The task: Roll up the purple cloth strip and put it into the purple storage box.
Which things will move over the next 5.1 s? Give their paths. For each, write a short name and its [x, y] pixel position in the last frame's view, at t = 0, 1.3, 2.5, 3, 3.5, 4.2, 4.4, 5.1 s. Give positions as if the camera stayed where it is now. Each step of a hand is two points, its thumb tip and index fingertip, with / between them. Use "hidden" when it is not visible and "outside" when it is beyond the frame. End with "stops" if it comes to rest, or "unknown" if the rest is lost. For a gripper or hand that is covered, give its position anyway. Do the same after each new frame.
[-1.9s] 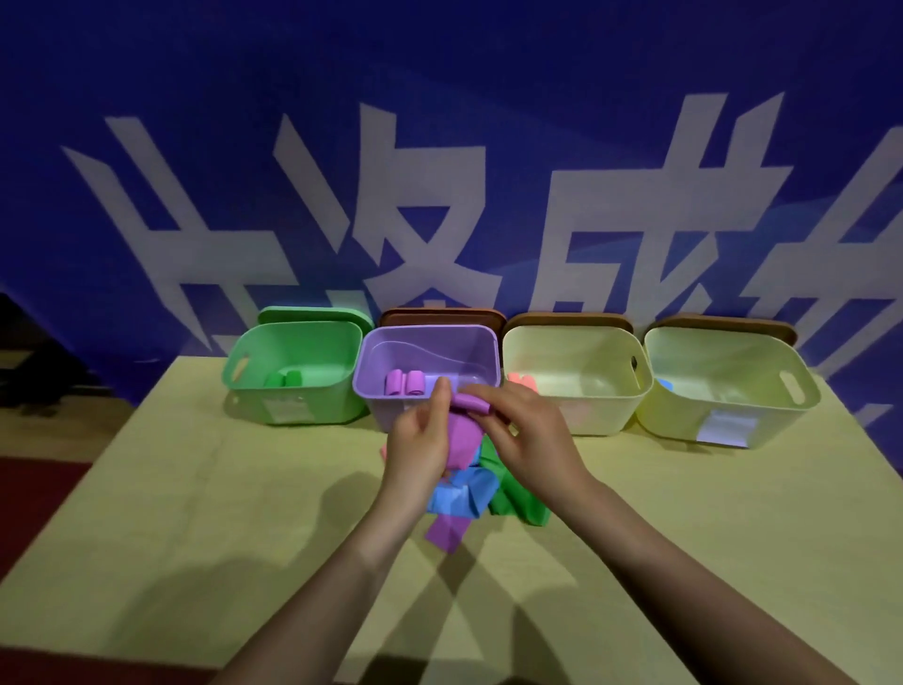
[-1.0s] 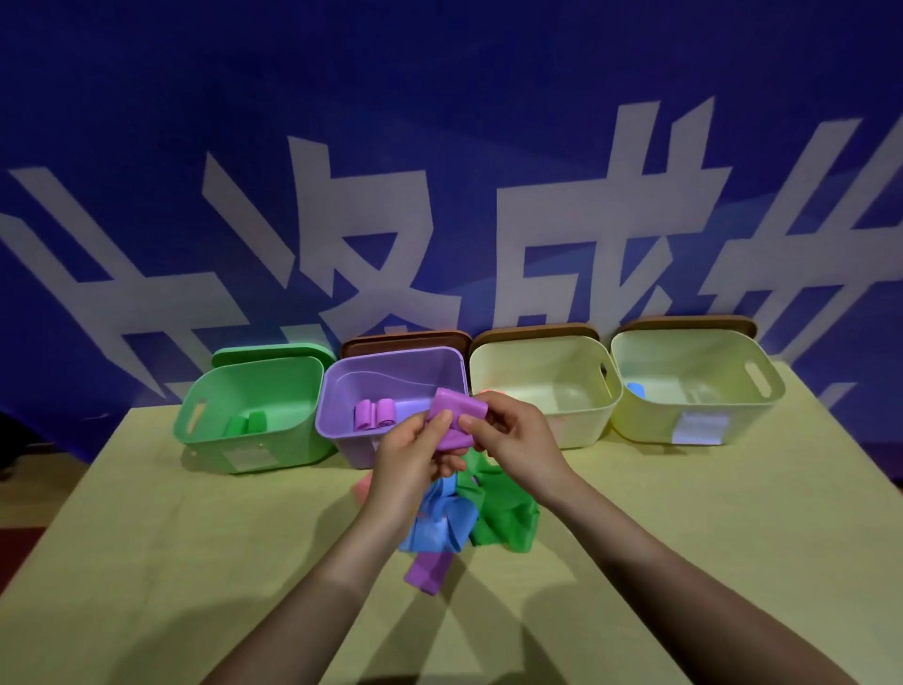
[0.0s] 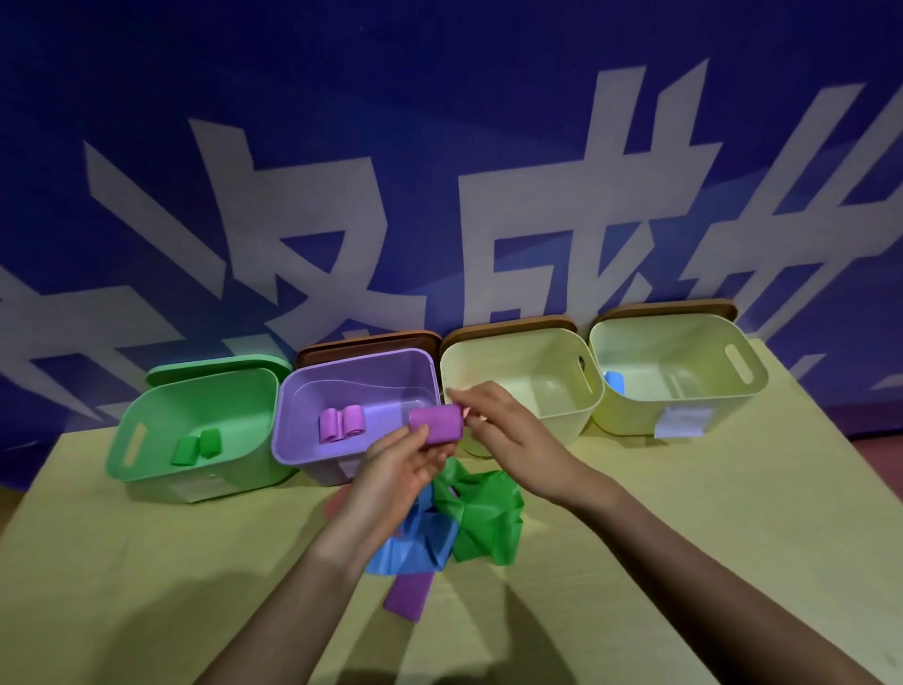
purple cloth strip: [436, 424] [403, 482] [378, 413] stops
left hand: [428, 426]/[442, 419] [379, 484]/[387, 470] [282, 399]/[283, 383] [278, 398]/[282, 383] [279, 400]/[283, 383] [279, 401]/[282, 382] [281, 403]/[283, 381] [295, 403]/[292, 383]
right hand: [471, 414]/[445, 391] [399, 476]/[385, 429] [387, 407]/[385, 411] [379, 412]/[386, 417] [374, 410]/[380, 422] [386, 408]/[385, 415] [380, 404]/[390, 422] [384, 400]/[390, 413]

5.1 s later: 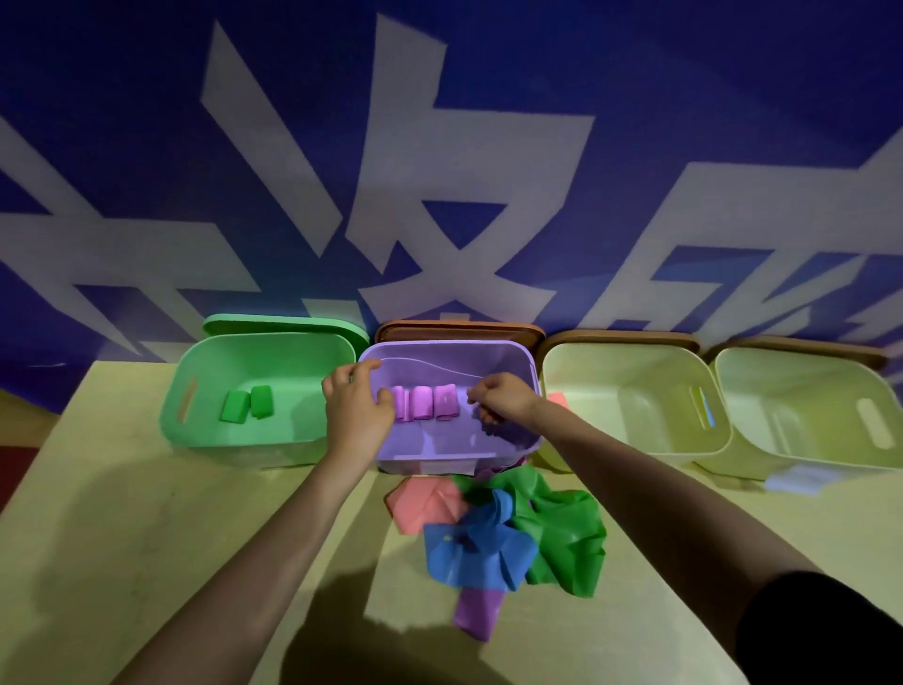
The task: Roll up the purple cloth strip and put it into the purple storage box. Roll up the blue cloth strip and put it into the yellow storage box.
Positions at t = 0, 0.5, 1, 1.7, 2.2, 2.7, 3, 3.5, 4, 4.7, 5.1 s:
blue cloth strip: [480, 547] [480, 547] [489, 544] [488, 546] [543, 547] [610, 590] [669, 587] [633, 610] [582, 573] [641, 666] [629, 577]
left hand: [379, 388]/[375, 362] [427, 476]/[438, 454] [459, 558]/[457, 537] [478, 526]/[470, 549] [510, 497]/[528, 512] [570, 527]/[593, 527] [623, 524]/[651, 525] [580, 507]/[580, 488] [488, 507]/[447, 468] [573, 571]/[593, 570] [627, 574]/[656, 598]
right hand: [471, 396]/[479, 413] [549, 444]/[551, 464] [576, 562]/[583, 583] [525, 546]/[525, 551] [588, 512]/[594, 538] [677, 561]/[674, 576] [742, 600]/[736, 601] outside/[654, 659] outside/[683, 641] [656, 599]/[629, 585] [656, 568]/[658, 572]

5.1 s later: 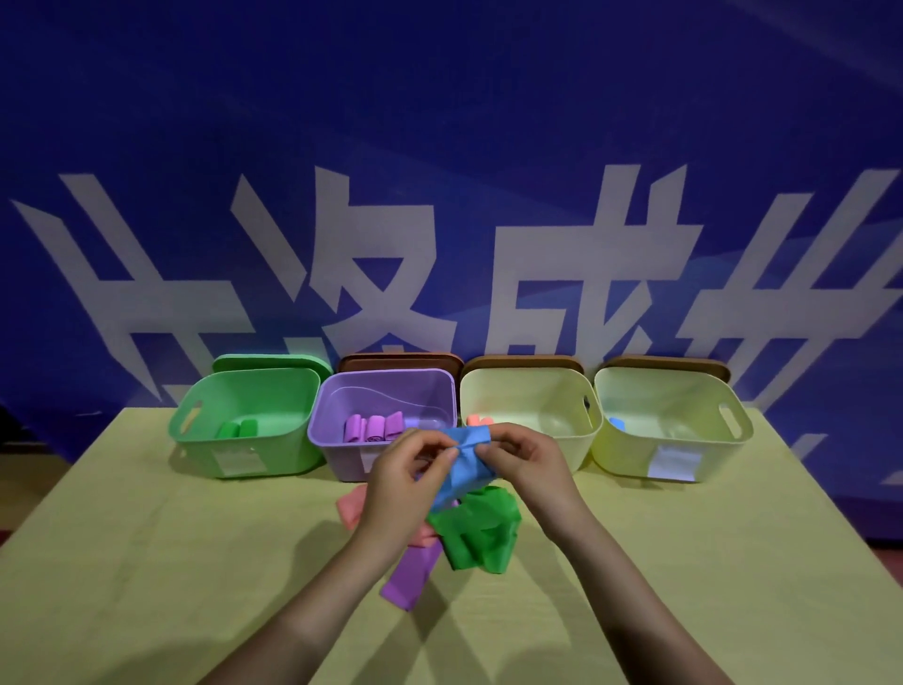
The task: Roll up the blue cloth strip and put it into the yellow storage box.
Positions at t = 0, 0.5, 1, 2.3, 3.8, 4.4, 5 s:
blue cloth strip: [463, 463] [485, 477] [485, 474] [415, 432] [480, 492] [498, 493] [487, 503]
left hand: [452, 450]/[456, 447] [442, 385]/[448, 391] [443, 393]/[469, 393] [302, 357]/[322, 353] [478, 406]/[501, 394] [484, 428]/[505, 426] [481, 441]/[504, 443]
right hand: [475, 451]/[468, 443] [489, 433]/[498, 446] [472, 420]/[472, 437] [493, 486]/[490, 493] [494, 417]/[491, 424] [525, 427]/[500, 411] [518, 451]/[491, 438]

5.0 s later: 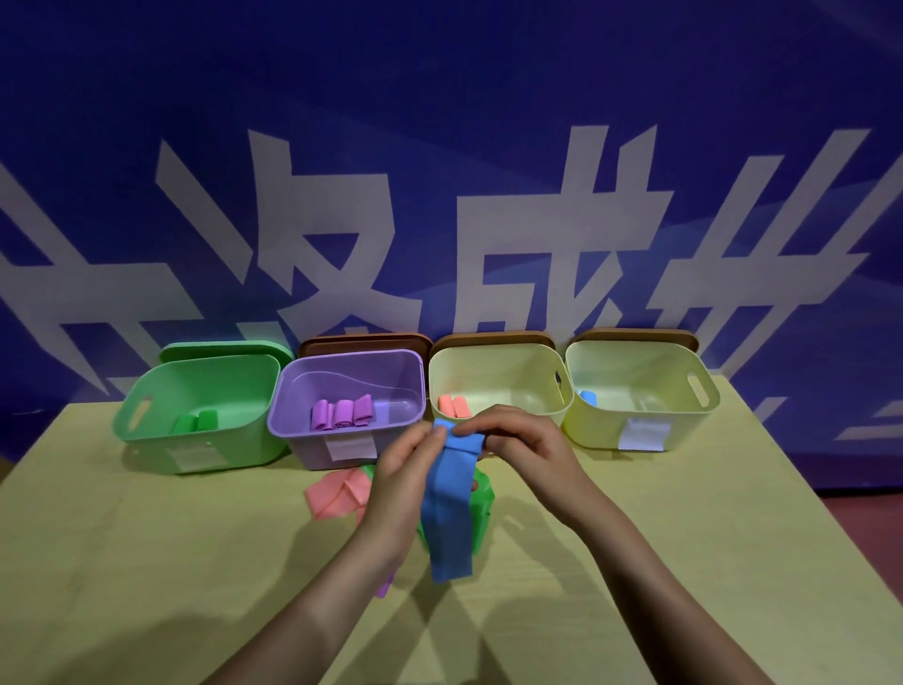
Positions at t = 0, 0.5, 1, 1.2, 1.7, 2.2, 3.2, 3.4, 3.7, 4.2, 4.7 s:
blue cloth strip: [451, 494] [444, 478] [455, 502] [462, 506] [468, 514] [463, 514] [448, 490] [458, 499] [467, 508] [471, 484] [465, 499]
left hand: [445, 428]/[468, 431] [439, 429]/[449, 453] [445, 439]/[464, 444] [434, 435]/[463, 442] [450, 459]/[466, 466] [452, 445]/[472, 465] [429, 449]/[454, 447] [450, 454]/[469, 456] [465, 458]/[461, 471] [474, 426]/[474, 443] [457, 424]/[476, 432]
right hand: [484, 438]/[454, 425] [454, 438]/[459, 445] [472, 445]/[453, 426] [481, 451]/[454, 442] [478, 462]/[468, 450] [484, 457]/[477, 457] [464, 450]/[450, 440] [483, 458]/[463, 449] [484, 466]/[480, 466] [481, 445]/[491, 450] [485, 441]/[477, 429]

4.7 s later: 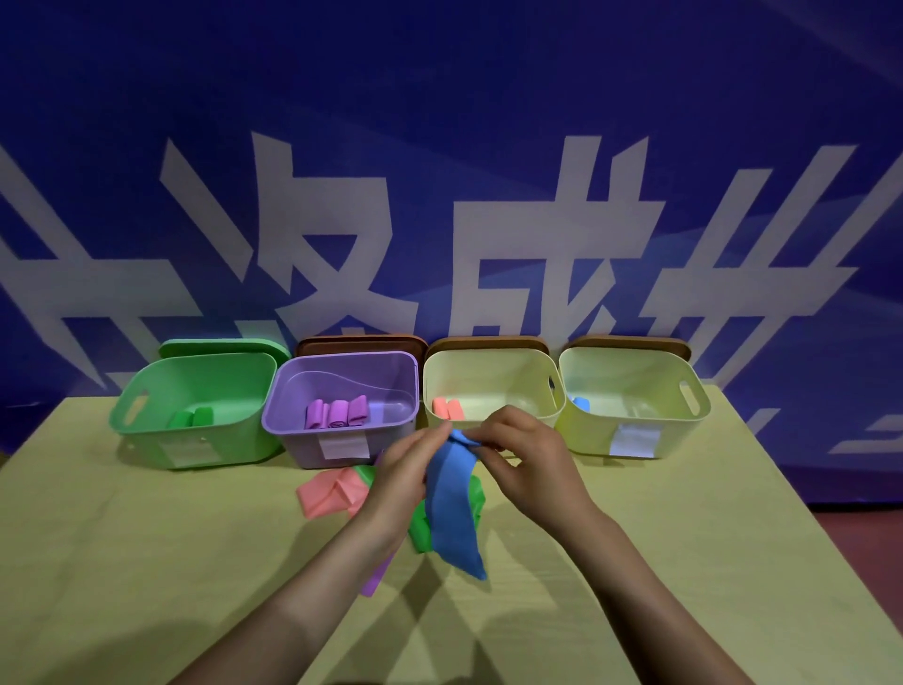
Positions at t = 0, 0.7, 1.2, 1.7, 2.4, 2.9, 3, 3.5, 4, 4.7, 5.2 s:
blue cloth strip: [451, 497] [461, 487] [462, 488] [464, 473] [458, 478] [456, 466] [454, 467] [448, 463] [453, 474] [426, 489] [421, 485]
left hand: [446, 424]/[464, 432] [462, 437]/[465, 451] [470, 429]/[477, 449] [453, 441]/[470, 441] [459, 440]/[469, 447] [448, 436]/[465, 430] [449, 435]/[462, 429] [453, 426]/[463, 432] [457, 428]/[469, 435] [427, 457]/[431, 450] [402, 432]/[436, 448]
right hand: [472, 440]/[466, 429] [473, 449]/[477, 451] [476, 446]/[475, 443] [486, 447]/[471, 425] [468, 439]/[463, 430] [476, 442]/[452, 422] [474, 431]/[458, 408] [453, 436]/[465, 444] [471, 442]/[455, 424] [437, 462]/[442, 462] [441, 453]/[423, 432]

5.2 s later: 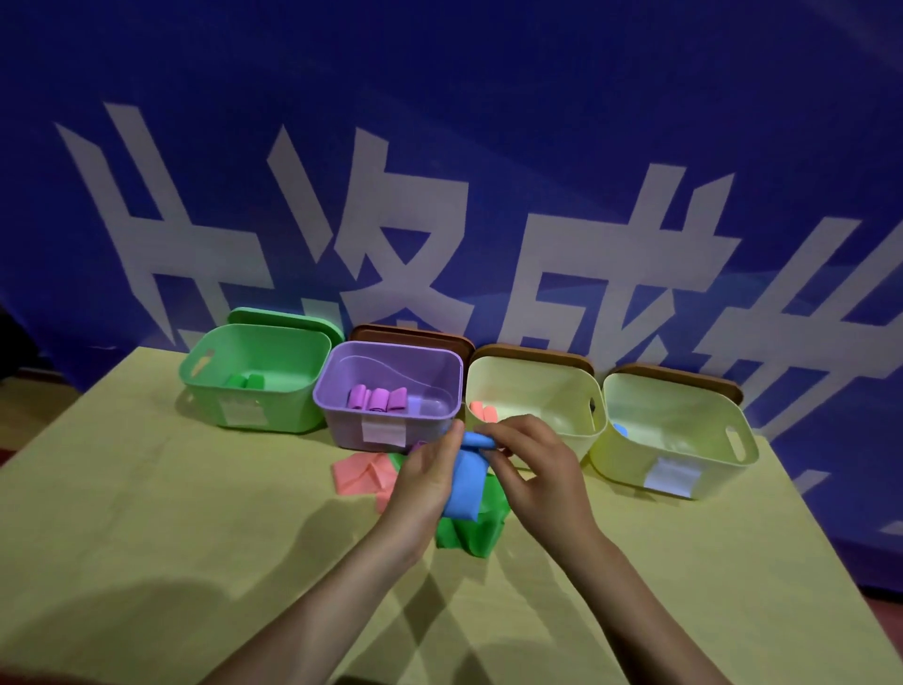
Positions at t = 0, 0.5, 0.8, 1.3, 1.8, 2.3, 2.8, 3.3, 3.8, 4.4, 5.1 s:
blue cloth strip: [468, 473] [472, 469] [475, 486] [472, 458] [470, 435] [421, 432] [322, 434] [303, 430] [300, 443] [418, 413] [698, 451]
left hand: [457, 420]/[487, 440] [467, 443]/[479, 447] [481, 463]/[481, 480] [468, 450]/[478, 458] [463, 430]/[473, 433] [406, 430]/[416, 421] [313, 436]/[318, 442] [290, 438]/[293, 438] [296, 449]/[311, 447] [406, 419]/[417, 407] [683, 442]/[693, 440]
right hand: [491, 446]/[477, 423] [490, 456]/[481, 445] [490, 475]/[493, 472] [493, 457]/[486, 443] [502, 443]/[481, 419] [433, 437]/[425, 437] [326, 435]/[335, 442] [305, 431]/[313, 433] [303, 450]/[313, 426] [421, 421]/[417, 410] [696, 452]/[689, 437]

